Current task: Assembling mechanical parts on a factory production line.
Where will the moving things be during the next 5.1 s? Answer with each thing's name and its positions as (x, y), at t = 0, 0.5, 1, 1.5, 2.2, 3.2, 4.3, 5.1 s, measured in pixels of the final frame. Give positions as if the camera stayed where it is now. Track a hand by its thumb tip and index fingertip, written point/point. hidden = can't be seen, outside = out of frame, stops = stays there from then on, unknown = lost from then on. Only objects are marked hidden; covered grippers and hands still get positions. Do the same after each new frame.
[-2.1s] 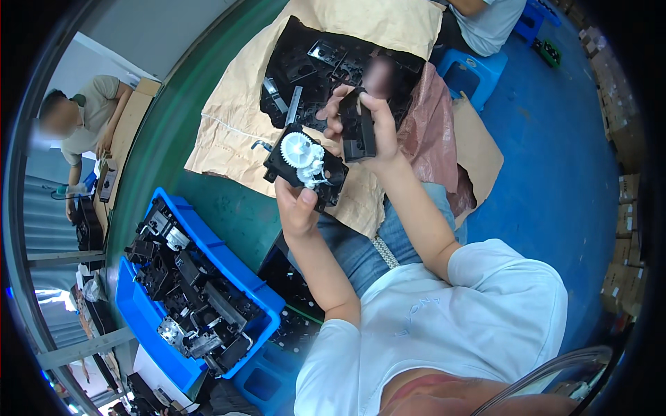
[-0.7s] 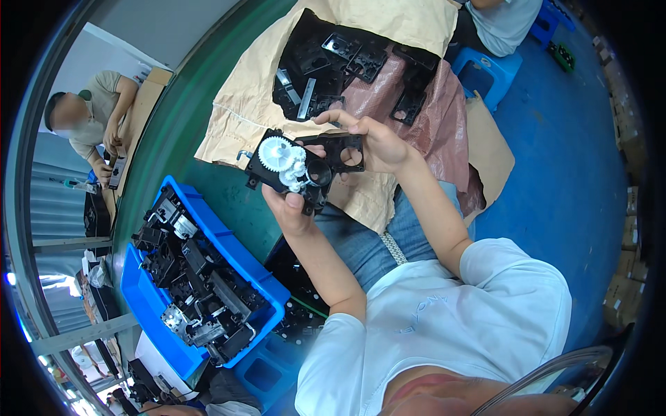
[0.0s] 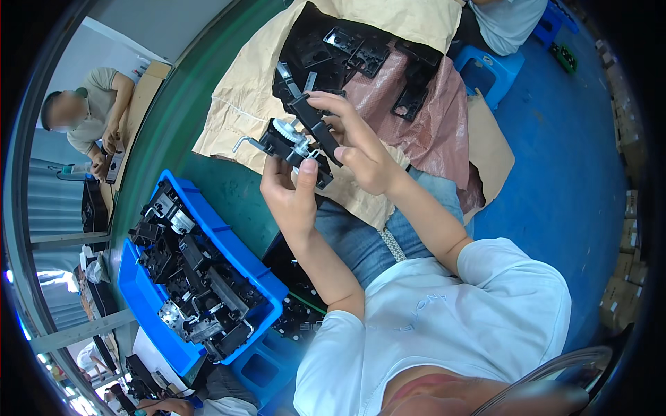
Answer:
black gearbox base with white gears and crank: (292, 151) (291, 149) (298, 145) (297, 140) hidden (183, 324) (177, 317) (147, 264)
black plastic gearbox cover: (316, 127) (313, 132) (312, 136) (307, 125) hidden (181, 325) (174, 318) (144, 263)
black gearbox base with white gears and crank: hidden hidden (261, 20) (261, 20) (261, 20) (227, 64) (315, 157) (313, 163)
left hand: (314, 155)/(294, 143) (311, 157)/(292, 149) (325, 150)/(302, 144) (323, 149)/(299, 129) (254, 164)/(240, 159) (253, 174)/(248, 172) (188, 320)/(158, 318) (144, 275)/(135, 265)
right hand: (343, 153)/(314, 103) (340, 159)/(309, 110) (344, 145)/(306, 109) (308, 113)/(291, 86) (167, 298)/(149, 290) (220, 79)/(189, 77) (291, 198)/(284, 133) (298, 193)/(290, 137)

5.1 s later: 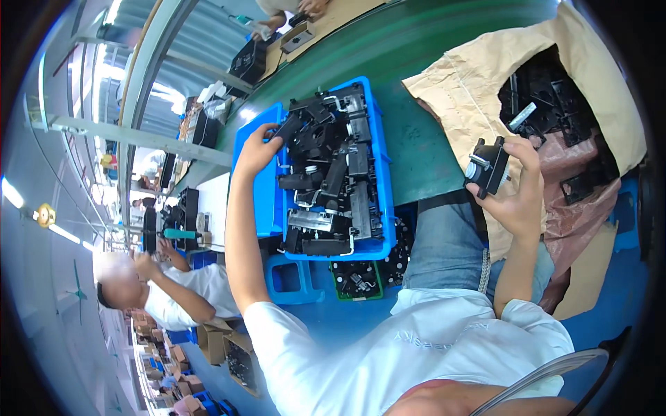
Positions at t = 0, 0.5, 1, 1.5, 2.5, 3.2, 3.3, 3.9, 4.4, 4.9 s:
black gearbox base with white gears and crank: (487, 168) (491, 166) (486, 164) (494, 163) (496, 185) (547, 170) (547, 170) (546, 172) (542, 165) (545, 171)
left hand: (279, 138)/(275, 125) (282, 137)/(277, 125) (286, 138)/(279, 125) (289, 137)/(294, 114) (500, 223)/(498, 177) (559, 201)/(557, 171) (558, 201)/(555, 170) (557, 200)/(556, 171) (555, 189)/(549, 153) (556, 199)/(553, 167)
right hand: (475, 184)/(507, 144) (479, 186)/(509, 145) (477, 183)/(502, 143) (482, 181)/(509, 142) (511, 215)/(539, 155) (568, 189)/(570, 205) (566, 186)/(564, 201) (569, 201)/(574, 186) (600, 199)/(598, 166) (582, 193)/(586, 162)

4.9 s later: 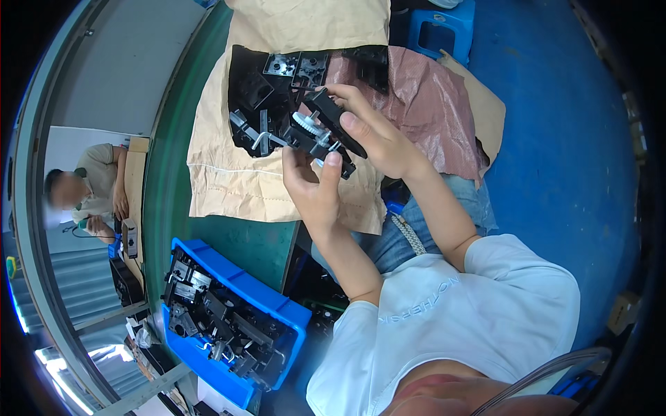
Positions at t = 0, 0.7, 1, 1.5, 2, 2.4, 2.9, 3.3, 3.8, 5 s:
black gearbox base with white gears and crank: (315, 142) (318, 143) (319, 143) (319, 143) (317, 136) (360, 128) (162, 304) hidden hidden hidden
black plastic gearbox cover: (336, 123) (335, 126) (335, 126) (330, 130) (327, 127) (367, 114) hidden hidden hidden hidden
blue bin full of gearboxes: (234, 315) (234, 315) (234, 315) (234, 315) (234, 315) (234, 315) (234, 315) (234, 315) (234, 315) (217, 364)
blue plastic bin: (203, 366) (203, 366) (203, 366) (203, 366) (203, 366) (203, 366) (203, 366) (203, 366) (203, 366) outside
right hand: (342, 116)/(323, 90) (342, 119)/(319, 96) (343, 118)/(320, 94) (336, 125)/(314, 102) (353, 118)/(326, 79) (378, 83)/(351, 85) (170, 309)/(152, 299) (199, 351)/(181, 349) (237, 263)/(228, 247) (217, 330)/(216, 309)

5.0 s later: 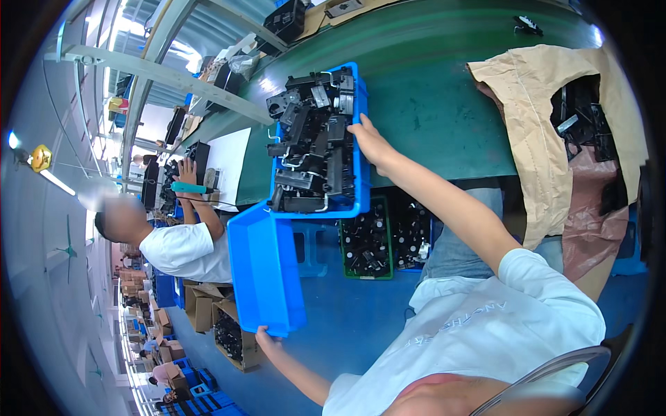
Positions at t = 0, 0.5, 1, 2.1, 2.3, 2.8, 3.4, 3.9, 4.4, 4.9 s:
blue bin full of gearboxes: (321, 142) (289, 139) (463, 133) stops
blue plastic bin: (264, 270) (291, 295) (365, 195) (485, 127) stops
black gearbox base with white gears and crank: (528, 26) (528, 26) (528, 26) (528, 26) (528, 39) hidden (604, 199) (626, 197) (631, 208) (627, 206)
black plastic gearbox cover: hidden hidden hidden hidden hidden (611, 190) (602, 191) (571, 189) (545, 188) (548, 188)
left hand: (265, 325)/(262, 319) (273, 351)/(267, 339) (320, 285)/(318, 262) (432, 35)/(425, 30) (436, 39)/(426, 33) (498, 2)/(481, 1) (562, 166)/(555, 157) (512, 117)/(521, 128) (531, 119)/(537, 134) (537, 123)/(541, 136)
right hand: (351, 126)/(362, 117) (305, 125)/(319, 116) (510, 136)/(484, 119) (575, 270)/(570, 254) (592, 288)/(592, 279) (609, 192)/(618, 194) (596, 200)/(615, 193) (581, 198)/(595, 167) (575, 182)/(564, 155) (580, 185)/(566, 154)

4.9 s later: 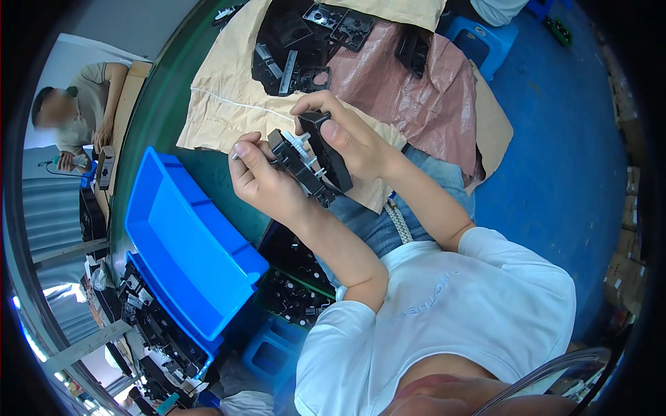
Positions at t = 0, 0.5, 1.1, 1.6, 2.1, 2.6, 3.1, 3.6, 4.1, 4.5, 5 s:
black gearbox base with white gears and crank: (302, 166) (319, 147) (313, 159) (318, 159) (301, 140) (242, 212) (174, 234) stops
black plastic gearbox cover: (326, 151) (331, 145) (334, 152) (330, 161) (310, 147) (252, 210) (178, 233) stops
black gearbox base with white gears and crank: (226, 17) (226, 17) (226, 17) (226, 17) (226, 17) (226, 17) (226, 17) (226, 17) (126, 108) (99, 73) (226, 100)
black plastic gearbox cover: hidden hidden hidden hidden hidden hidden hidden (413, 52) (422, 42) (362, 41) (345, 44)
left hand: (234, 141)/(258, 136) (248, 132)/(270, 130) (255, 134)/(276, 134) (256, 140)/(281, 140) (324, 169)/(289, 145) (258, 230)/(229, 225) (137, 211)/(132, 211) (149, 173)/(145, 181) (140, 164)/(137, 168) (82, 120)/(80, 128) (155, 145)/(156, 139)
right hand: (329, 126)/(297, 111) (331, 117)/(303, 111) (330, 123)/(299, 118) (323, 140)/(290, 130) (319, 109)/(296, 94) (236, 158)/(220, 182) (338, 85)/(325, 90) (404, 66)/(423, 49) (437, 52)/(442, 48) (383, 61)/(374, 48) (343, 58)/(364, 43)

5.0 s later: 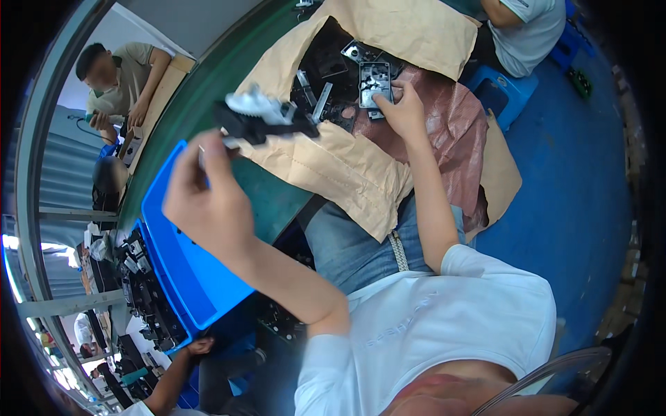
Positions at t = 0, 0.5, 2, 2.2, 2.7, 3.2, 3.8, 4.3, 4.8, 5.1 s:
black gearbox base with white gears and crank: (264, 116) (331, 177) (322, 178) (329, 177) (336, 173) (341, 171) (345, 166) (300, 195) (178, 245) (185, 246)
black plastic gearbox cover: (375, 83) (364, 61) (349, 168) (347, 169) (350, 166) (355, 162) (357, 163) (309, 187) (182, 242) (189, 244)
left hand: (209, 142)/(208, 137) (286, 163)/(298, 165) (279, 150)/(295, 157) (284, 147)/(299, 155) (300, 141)/(310, 147) (308, 141)/(322, 146) (318, 137)/(330, 140) (307, 212)/(274, 189) (165, 246)/(164, 249) (148, 181)/(145, 186)
right hand: (371, 96)/(392, 85) (378, 60)/(383, 54) (354, 138)/(333, 128) (355, 138)/(331, 126) (353, 132)/(335, 127) (360, 128)/(339, 125) (354, 130)/(333, 129) (356, 143)/(322, 132) (398, 96)/(409, 75) (388, 94)/(398, 71)

